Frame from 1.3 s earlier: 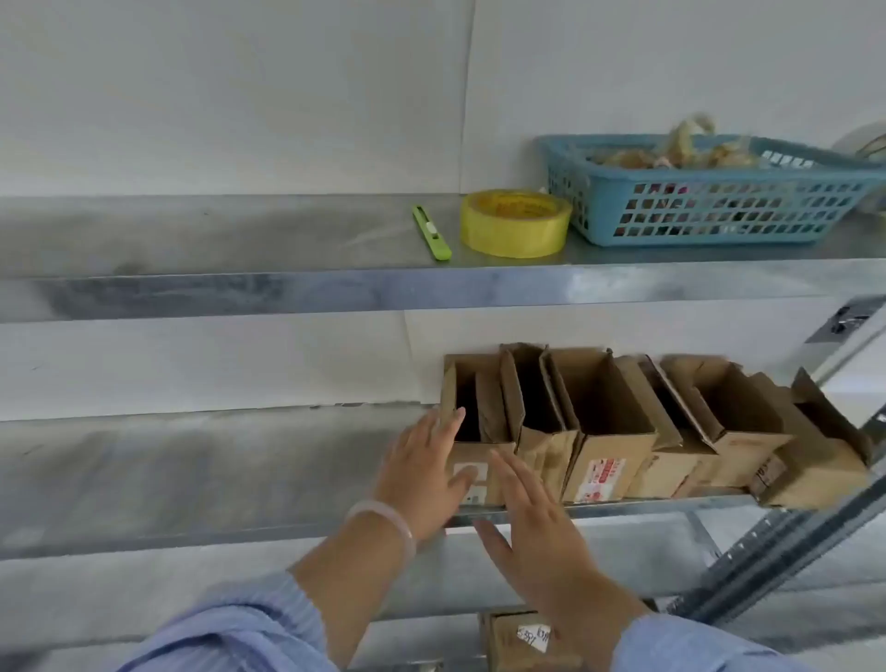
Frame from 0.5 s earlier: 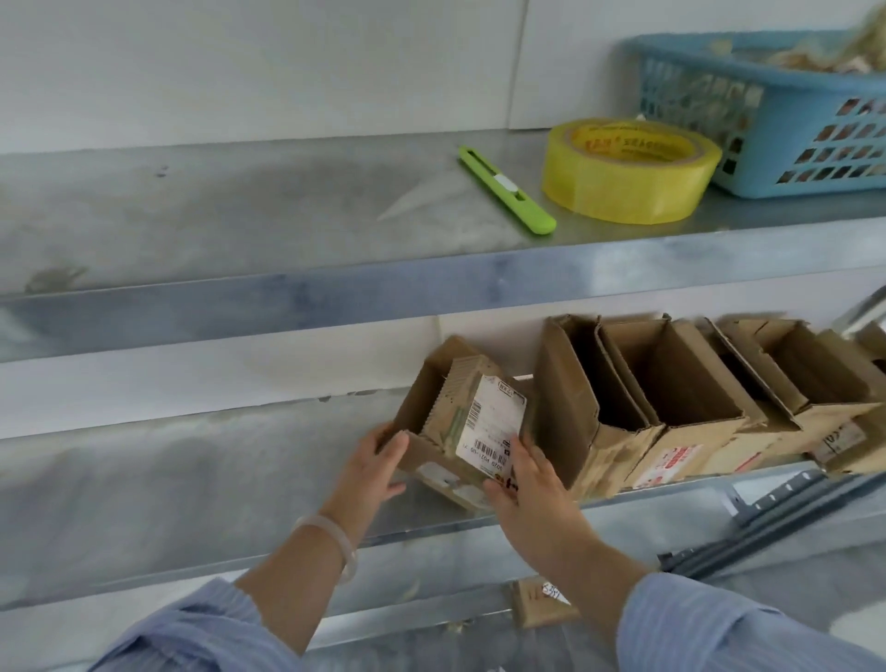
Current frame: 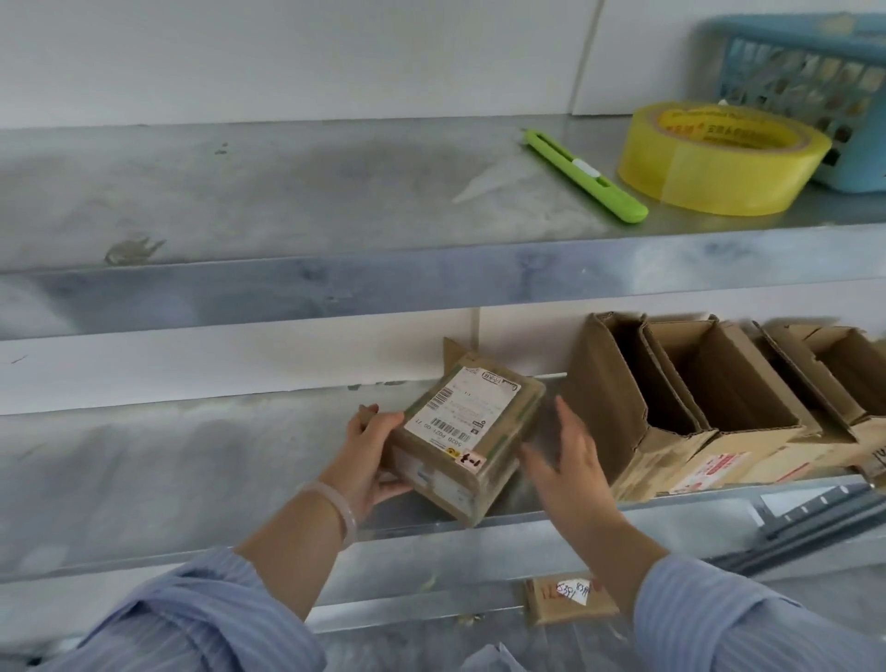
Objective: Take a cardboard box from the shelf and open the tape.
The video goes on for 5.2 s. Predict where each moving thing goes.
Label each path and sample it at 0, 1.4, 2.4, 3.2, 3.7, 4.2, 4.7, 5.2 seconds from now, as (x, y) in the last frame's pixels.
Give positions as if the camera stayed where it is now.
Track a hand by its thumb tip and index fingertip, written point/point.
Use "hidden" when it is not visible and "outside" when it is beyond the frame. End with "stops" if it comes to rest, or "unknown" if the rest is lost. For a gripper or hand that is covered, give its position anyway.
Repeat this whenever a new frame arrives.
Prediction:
small brown cardboard box with shipping label: (465, 435) (427, 433) (426, 449) stops
left hand: (405, 416)/(392, 412) (346, 431)/(372, 427) (370, 475)/(363, 480) (361, 475)/(361, 490) (364, 484)/(366, 490) (378, 482)/(368, 499) (366, 478)/(370, 499) (367, 474)/(373, 493)
right hand: (515, 443)/(548, 395) (429, 437)/(434, 384) (410, 472)/(397, 423) (408, 480)/(398, 423) (409, 485)/(396, 422) (407, 488)/(396, 422) stops

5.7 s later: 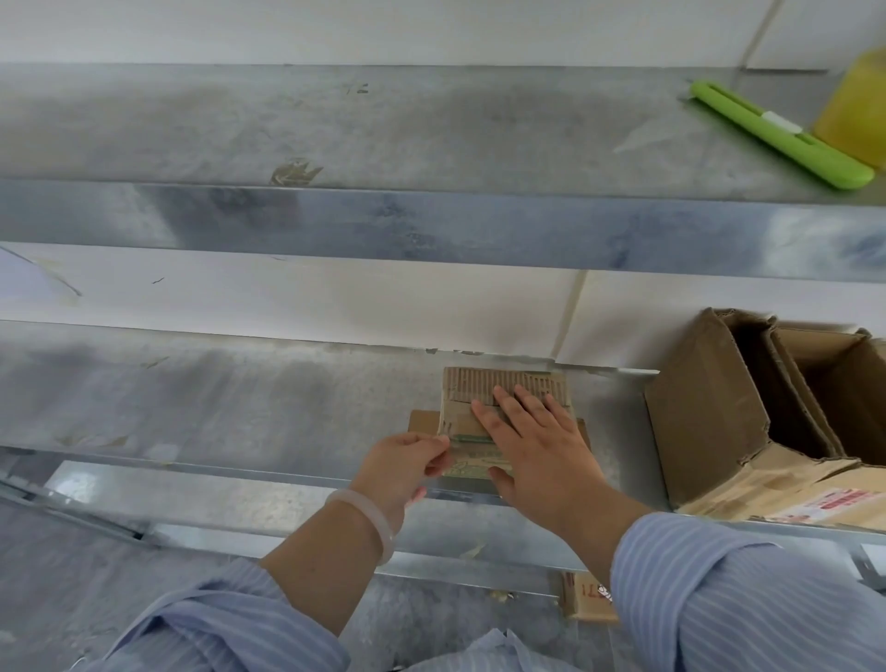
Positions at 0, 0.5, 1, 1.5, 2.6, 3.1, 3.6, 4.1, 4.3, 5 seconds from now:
left hand: (446, 435)/(449, 450) (431, 390)/(434, 399) (439, 402)/(436, 392) (445, 413)/(449, 405) (456, 373)/(465, 380) (456, 367)/(448, 379) (442, 382)/(439, 388) (439, 386)/(444, 396) (445, 378)/(442, 394) (438, 380)/(443, 389)
right hand: (483, 461)/(477, 392) (483, 463)/(477, 392) (483, 464)/(478, 394) (489, 469)/(478, 396) (494, 423)/(489, 410) (494, 419)/(486, 410) (492, 431)/(484, 421) stops

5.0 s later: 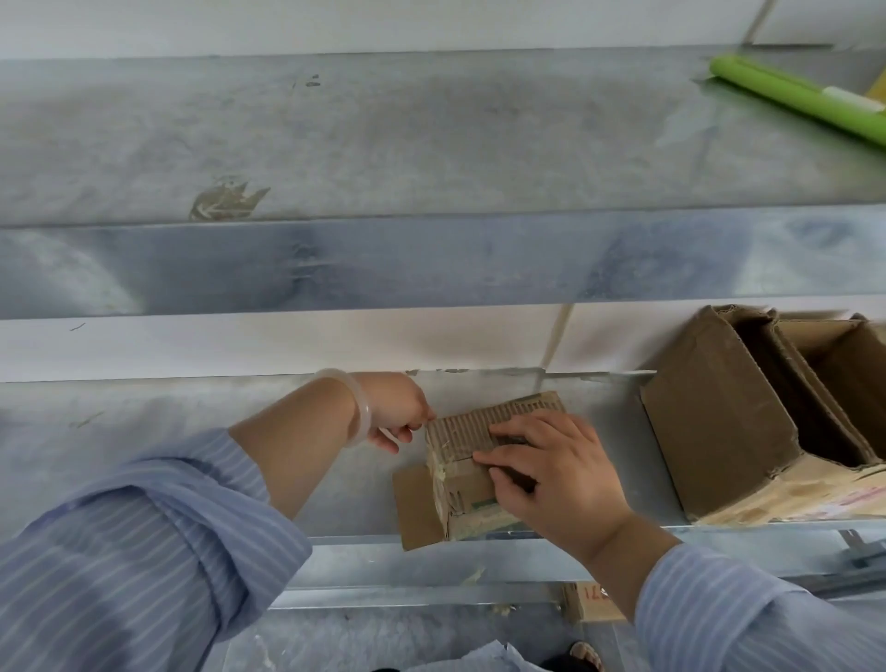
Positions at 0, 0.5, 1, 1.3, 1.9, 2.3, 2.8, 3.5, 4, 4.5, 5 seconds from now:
small brown cardboard box with shipping label: (494, 466) (493, 462) (494, 459) (496, 459) (495, 458) (495, 456) (491, 453) (489, 452) (487, 450) (484, 451) (470, 428)
left hand: (427, 410)/(433, 418) (422, 392)/(430, 410) (414, 399)/(424, 414) (431, 415)/(429, 406) (433, 429)/(433, 422) (422, 434)/(431, 447) (419, 418)/(433, 439) (426, 425)/(425, 438) (411, 457)/(422, 441) (417, 453)/(438, 440) (416, 429)/(420, 398)
right hand: (495, 468)/(484, 457) (492, 465)/(481, 457) (490, 456)/(479, 446) (491, 454)/(479, 446) (487, 457)/(479, 445) (486, 452)/(478, 442) (473, 451)/(468, 438) (474, 451)/(468, 441) (475, 452)/(468, 436) (476, 445)/(468, 432) (457, 461)/(475, 399)

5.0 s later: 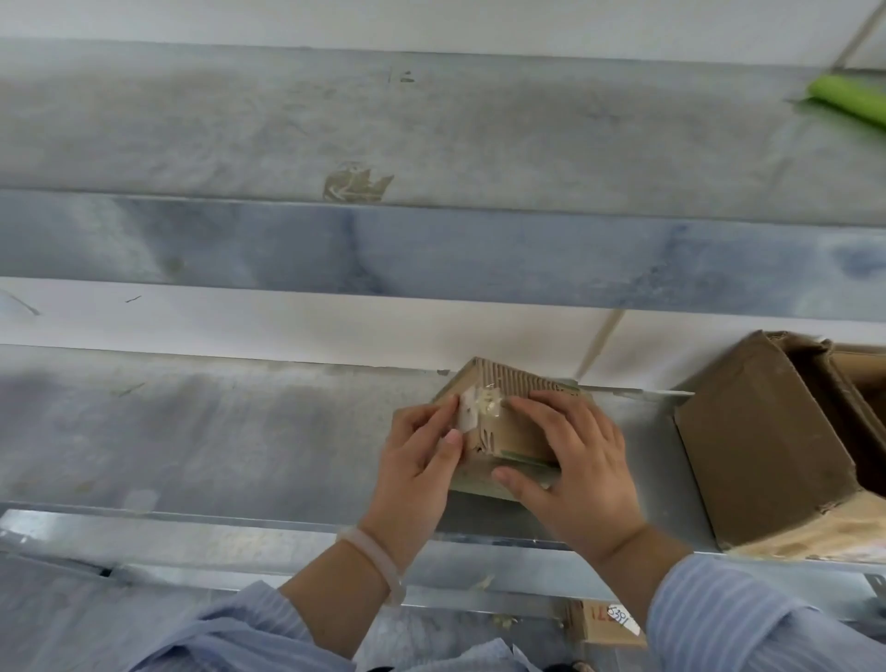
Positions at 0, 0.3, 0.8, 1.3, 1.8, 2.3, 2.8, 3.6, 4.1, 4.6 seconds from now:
small brown cardboard box with shipping label: (509, 432) (516, 414) (489, 439) (468, 452) stops
left hand: (455, 428)/(460, 397) (493, 406)/(486, 362) (440, 406)/(454, 390) (500, 441)/(501, 408) (494, 442)/(495, 411) stops
right hand: (496, 463)/(516, 404) (515, 439)/(538, 380) (529, 438)/(533, 399) (547, 437)/(531, 421) (534, 459)/(526, 467) (545, 455)/(534, 462) (539, 481)/(543, 481) (540, 471)/(526, 479) (549, 471)/(537, 475) (546, 469)/(544, 484)

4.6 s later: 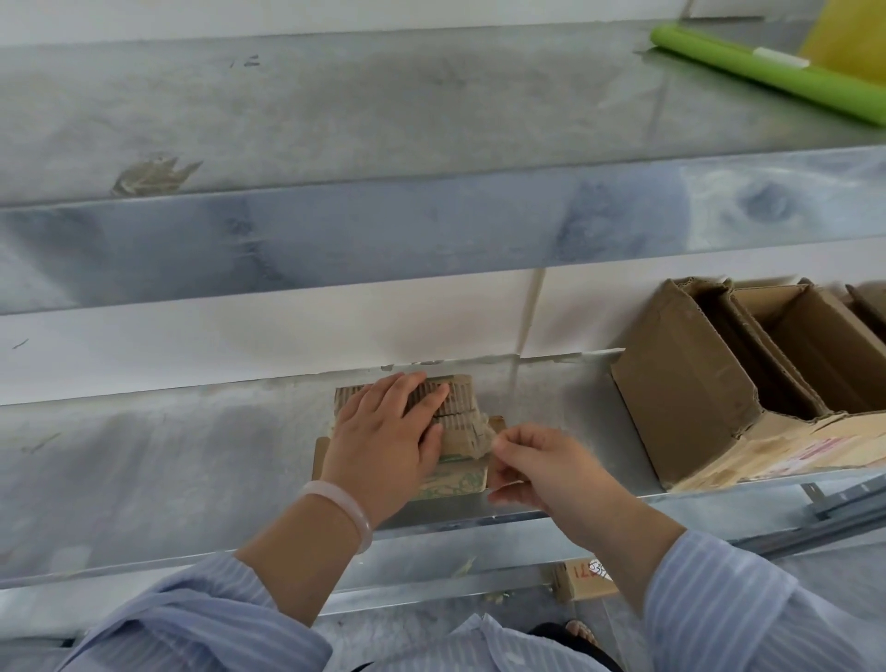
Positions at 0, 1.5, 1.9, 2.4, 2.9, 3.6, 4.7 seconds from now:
small brown cardboard box with shipping label: (410, 439) (412, 450) (413, 455) (409, 461) (409, 459) (409, 456) (414, 447)
left hand: (434, 422)/(432, 395) (431, 440)/(433, 406) (426, 449)/(433, 410) (418, 461)/(435, 421) (417, 459)/(436, 419) (419, 455)/(434, 416) (437, 438)/(438, 407)
right hand: (490, 445)/(489, 460) (471, 393)/(456, 411) (470, 395)/(469, 413) (483, 440)/(467, 429) (480, 420)/(471, 420) (483, 398)/(478, 410) (472, 417)/(464, 411)

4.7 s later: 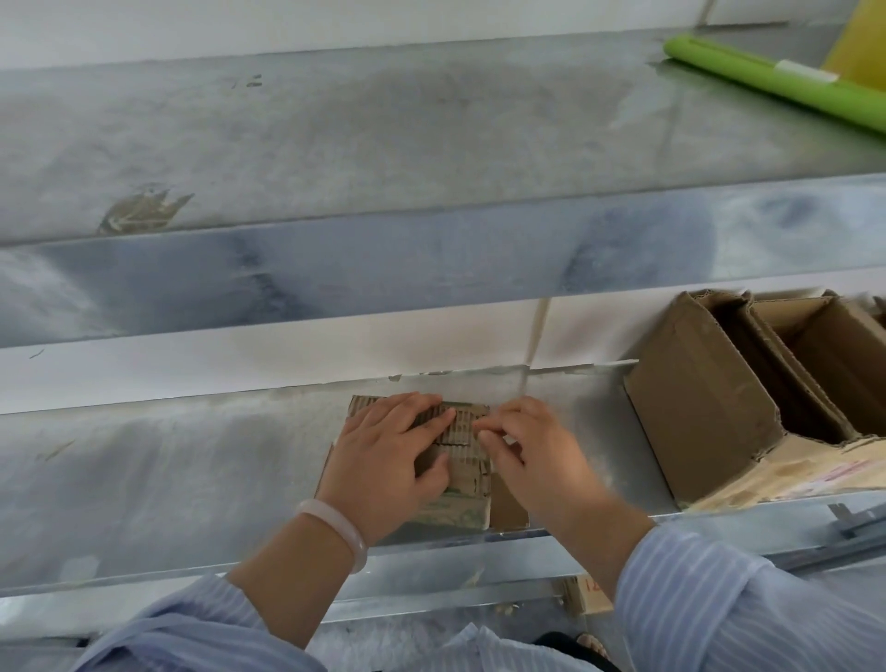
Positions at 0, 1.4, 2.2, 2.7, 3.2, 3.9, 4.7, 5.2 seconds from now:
left hand: (443, 454)/(444, 421) (448, 457)/(449, 425) (481, 418)/(476, 418) (457, 411)/(455, 422) (428, 396)/(431, 404) (398, 406)/(411, 407) (396, 426)/(395, 426) (399, 430)/(401, 436)
right hand: (478, 433)/(471, 426) (491, 414)/(489, 428) (475, 426)/(472, 415) (482, 455)/(482, 389) (480, 455)/(483, 389) (474, 446)/(457, 407) (434, 463)/(426, 411) (433, 462)/(427, 414)

